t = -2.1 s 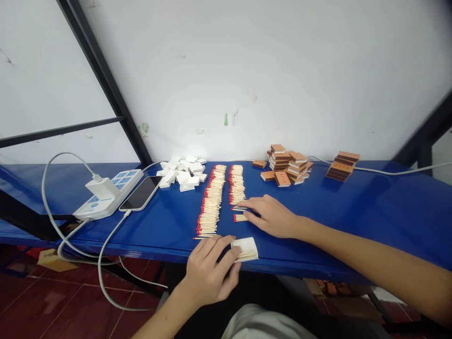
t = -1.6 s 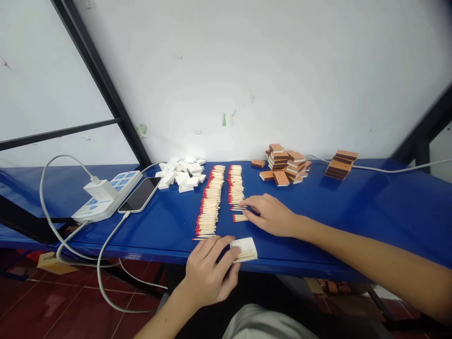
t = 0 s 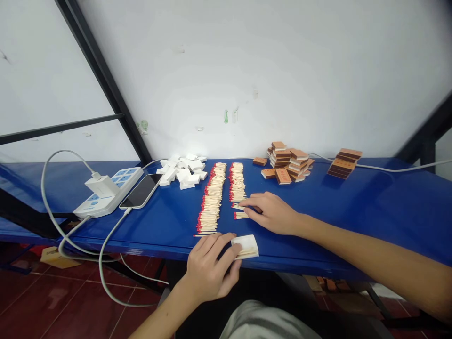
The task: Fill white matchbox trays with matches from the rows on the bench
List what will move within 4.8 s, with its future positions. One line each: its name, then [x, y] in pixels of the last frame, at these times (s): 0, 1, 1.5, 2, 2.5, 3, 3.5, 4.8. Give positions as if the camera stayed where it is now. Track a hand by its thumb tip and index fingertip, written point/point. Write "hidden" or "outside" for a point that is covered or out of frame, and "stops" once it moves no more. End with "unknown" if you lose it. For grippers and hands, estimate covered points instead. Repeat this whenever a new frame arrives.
right hand: [246, 208]/[237, 207] [241, 205]/[239, 210] [243, 208]/[239, 211] [241, 216]/[237, 208] [240, 218]/[235, 213] [241, 217]/[237, 219] [246, 219]/[244, 224] [252, 218]/[255, 222]

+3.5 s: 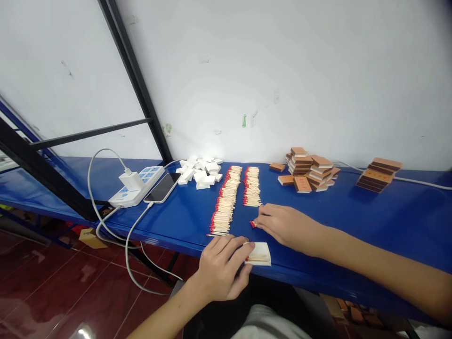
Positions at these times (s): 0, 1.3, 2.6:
white matchbox tray: [258, 253] [260, 245] [254, 241]
left hand: [247, 264]/[254, 248] [251, 257]/[253, 246] [247, 254]/[249, 241]
right hand: [259, 223]/[257, 228] [266, 223]/[269, 228] [262, 229]/[262, 225]

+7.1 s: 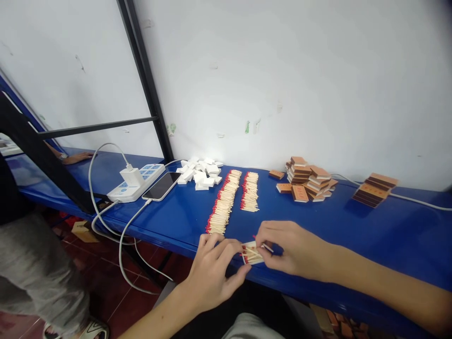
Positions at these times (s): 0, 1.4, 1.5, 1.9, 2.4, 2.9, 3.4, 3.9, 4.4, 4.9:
right hand: [264, 249]/[262, 255] [260, 266]/[249, 258] [260, 265]/[248, 259] [259, 260]/[250, 263] [257, 263]/[247, 255] [258, 266]/[250, 257] [256, 217]/[252, 213] [252, 213]/[250, 213] [252, 214]/[250, 216] [250, 215]/[243, 214]

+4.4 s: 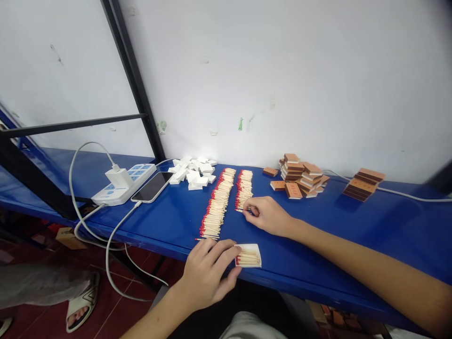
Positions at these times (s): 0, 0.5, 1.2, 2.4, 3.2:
left hand: [235, 264]/[240, 251] [235, 265]/[241, 251] [236, 266]/[240, 252] [236, 266]/[240, 251] outside

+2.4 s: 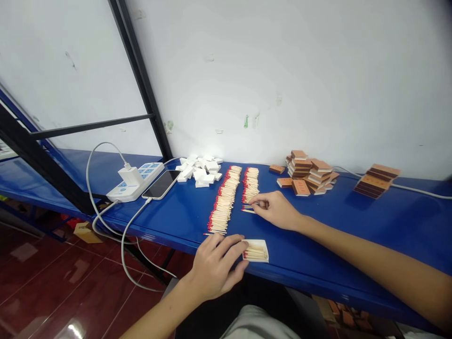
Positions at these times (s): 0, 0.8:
left hand: [244, 260]/[248, 246] outside/[227, 335]

